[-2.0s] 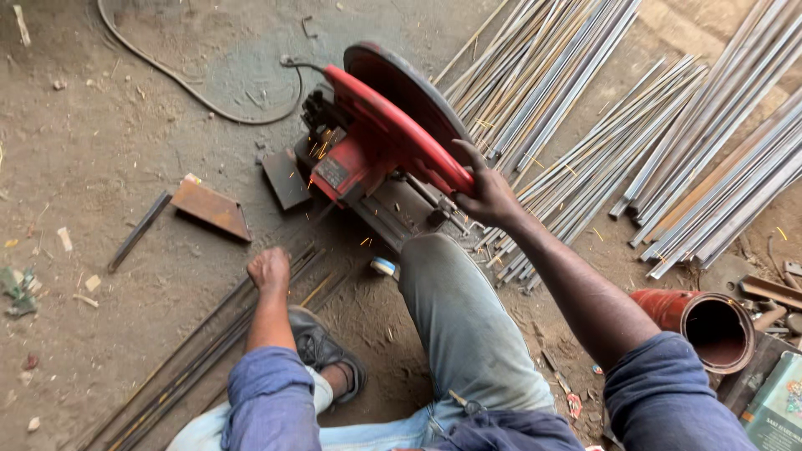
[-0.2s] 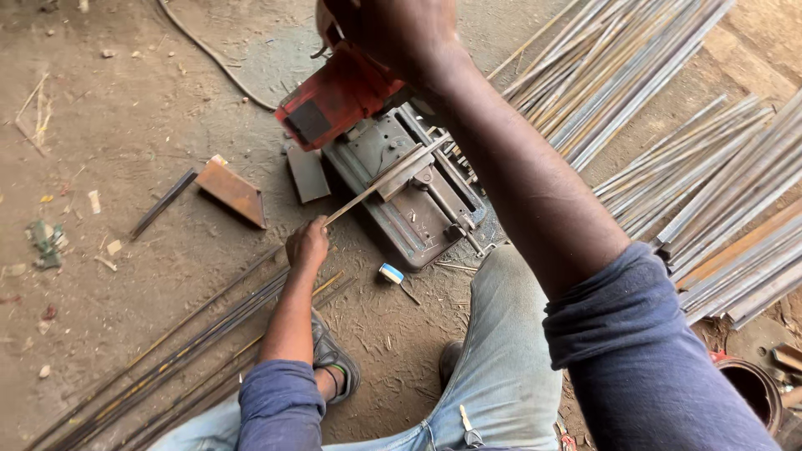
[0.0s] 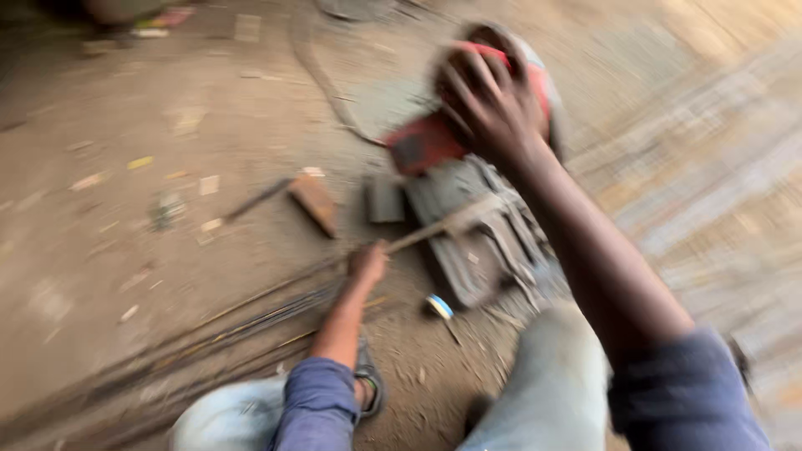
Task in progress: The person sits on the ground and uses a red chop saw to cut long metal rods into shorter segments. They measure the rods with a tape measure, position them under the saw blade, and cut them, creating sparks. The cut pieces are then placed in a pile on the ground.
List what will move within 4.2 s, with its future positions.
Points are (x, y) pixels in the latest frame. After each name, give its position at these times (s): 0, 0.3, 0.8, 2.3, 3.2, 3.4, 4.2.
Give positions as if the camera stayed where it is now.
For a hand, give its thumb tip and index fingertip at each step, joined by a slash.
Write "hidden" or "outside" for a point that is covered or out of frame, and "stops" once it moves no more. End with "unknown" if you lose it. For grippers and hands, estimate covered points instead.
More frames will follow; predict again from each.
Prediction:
blue and white tape measure: (439, 307) (439, 307) (424, 295) (251, 268) (408, 257) (411, 254) (352, 239)
long thin metal rod: (457, 218) (533, 206) (525, 183) (525, 183) (525, 183) (525, 183) (509, 185)
left hand: (385, 254)/(385, 244) (376, 255)/(376, 237) (366, 281)/(370, 257) (276, 275)/(274, 256) (418, 257)/(407, 263) (420, 253)/(408, 260) (369, 243)/(359, 235)
right hand: (448, 107)/(447, 77) (460, 275)/(456, 270) (424, 314)/(414, 290) (579, 229)/(568, 229) (499, 207)/(493, 209) (498, 209)/(490, 211) (472, 229)/(470, 227)

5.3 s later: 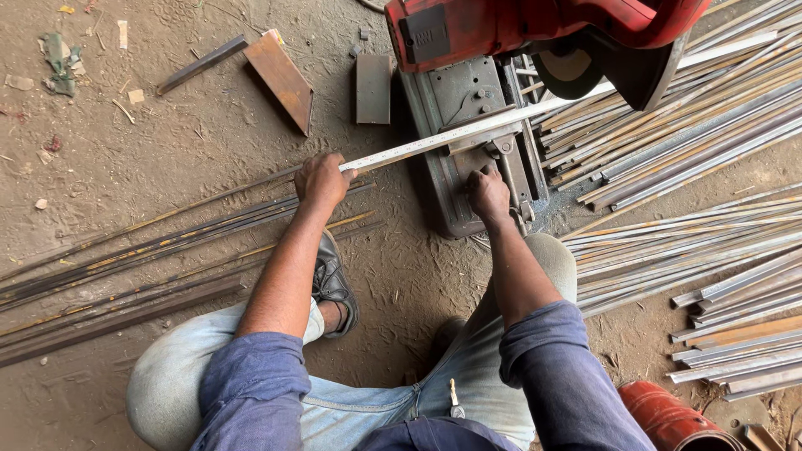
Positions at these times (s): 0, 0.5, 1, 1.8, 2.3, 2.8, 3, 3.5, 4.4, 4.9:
blue and white tape measure: (332, 173) (331, 172) (330, 173) (332, 171) (333, 169) (347, 172) (360, 175) (396, 184) (371, 241) (409, 229)
long thin metal rod: (501, 125) (502, 126) (505, 124) (510, 124) (516, 120) (531, 99) stops
left hand: (354, 174)/(341, 167) (357, 175)/(340, 165) (360, 177)/(343, 166) (361, 180)/(344, 165) (366, 170)/(349, 159) (380, 163)/(361, 152) (395, 164)/(377, 152) (422, 169)/(417, 156) (387, 215)/(375, 195) (408, 197)/(384, 180)
right hand: (469, 189)/(470, 179) (433, 159)/(434, 150) (426, 155)/(429, 151) (431, 160)/(429, 166) (415, 352)/(390, 331) outside outside/(345, 450) (430, 334)/(384, 340) (574, 181)/(549, 178) (422, 195)/(396, 211)

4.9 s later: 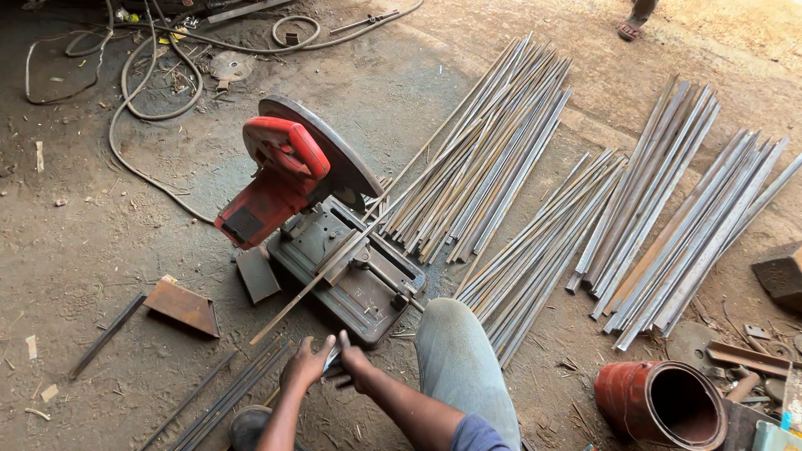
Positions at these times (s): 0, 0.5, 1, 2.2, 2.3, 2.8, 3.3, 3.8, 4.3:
red chop saw: (286, 190) (286, 190) (286, 190) (286, 190) (286, 190) (286, 190) (286, 190) (276, 209) (292, 215)
blue and white tape measure: (330, 361) (341, 366) (353, 363) stops
long thin metal rod: (382, 215) (382, 215) (372, 229) (335, 277) (212, 265) (249, 330) (290, 326) (285, 330) (277, 339)
left hand: (332, 337)/(309, 336) (288, 335)/(267, 321) (257, 348)/(254, 344) (341, 326)/(340, 309) (309, 314)/(305, 291) (203, 357)/(175, 361) (258, 351)/(246, 359) (269, 347)/(251, 352) (273, 340)/(262, 342)
right hand: (342, 329)/(332, 355) (341, 365)/(331, 359) (361, 309)/(353, 298) (342, 261)/(334, 254) (316, 288)/(308, 279) (275, 327)/(272, 320) (294, 304)/(267, 291) (272, 173)/(266, 139) (333, 183)/(339, 174)

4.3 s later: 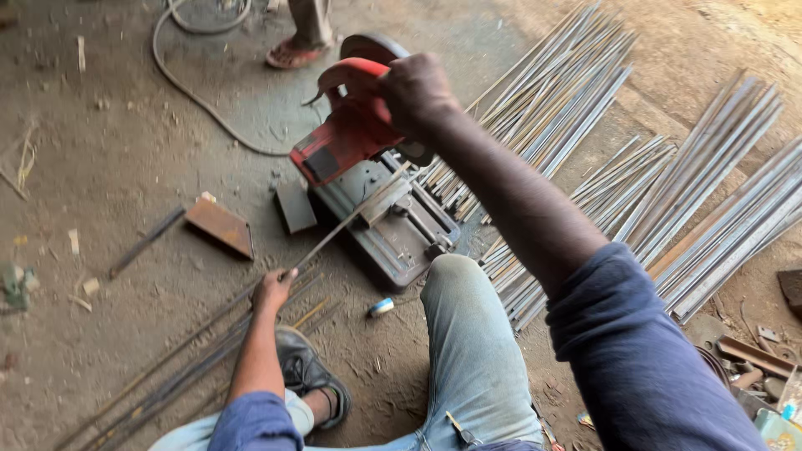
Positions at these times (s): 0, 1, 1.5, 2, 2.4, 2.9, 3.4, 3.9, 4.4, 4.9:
red chop saw: (357, 132) (368, 150) (376, 173) (376, 185) (379, 182) (380, 178) (378, 163) (375, 162) (377, 162) (382, 160)
long thin metal rod: (294, 269) (283, 263) (283, 258) (280, 253) (279, 254) (279, 256) stops
left hand: (299, 266)/(285, 268) (300, 251)/(294, 250) (305, 242)/(298, 243) stops
right hand: (395, 107)/(402, 99) (435, 169)/(445, 164) (445, 175)/(453, 161) (445, 173)/(460, 171) (443, 174)/(458, 172) (443, 178)/(452, 167) (445, 189)/(446, 174) (447, 200)/(453, 187) (450, 205)/(455, 194) (450, 204)/(456, 196)

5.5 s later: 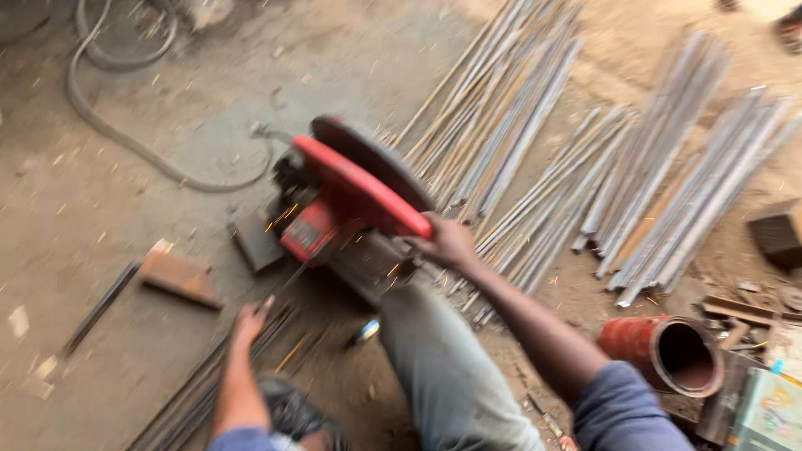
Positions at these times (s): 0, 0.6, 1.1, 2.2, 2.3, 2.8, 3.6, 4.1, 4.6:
red chop saw: (338, 210) (332, 179) (316, 160) (326, 143) (317, 149) (316, 153) (368, 116) (359, 100) (356, 110)
long thin metal rod: (257, 313) (242, 273) (278, 204) (520, 284) (519, 282) (544, 230) hidden hidden hidden
thin metal rod segment: hidden hidden hidden (529, 86) (529, 86) (529, 86) (513, 79) (486, 83) (543, 43)
left hand: (275, 293)/(267, 305) (222, 283)/(202, 284) (364, 240)/(374, 227) (378, 125)/(317, 70) (371, 123)/(321, 71) (313, 113)/(283, 78) (358, 87)/(342, 73) (353, 88)/(333, 66) (342, 99)/(316, 74)
right hand: (409, 244)/(419, 221) (323, 168)/(333, 136) (424, 264)/(427, 270) (516, 296)/(503, 304) (516, 294)/(503, 308) (512, 262)/(507, 269) (389, 187)/(386, 176) (384, 188)/(388, 185) (395, 146)/(392, 150)

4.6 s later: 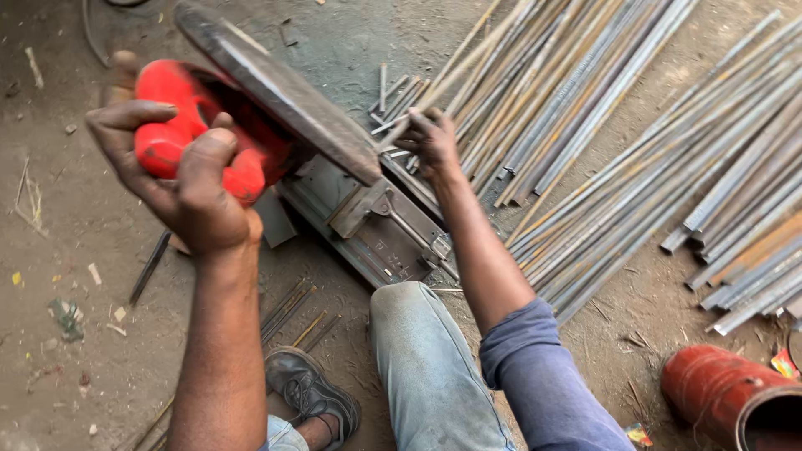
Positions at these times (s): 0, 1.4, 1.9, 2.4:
red chop saw: (257, 144) (232, 191) (227, 209) (227, 209)
thin metal rod segment: (470, 60) (646, 169) hidden hidden
left hand: (214, 149)/(161, 124) (168, 172)/(107, 144) (227, 329)/(189, 285) (297, 391)/(273, 347)
right hand: (411, 109)/(410, 111) (511, 226)/(501, 233) (543, 237)/(550, 234) (397, 279)/(400, 270)

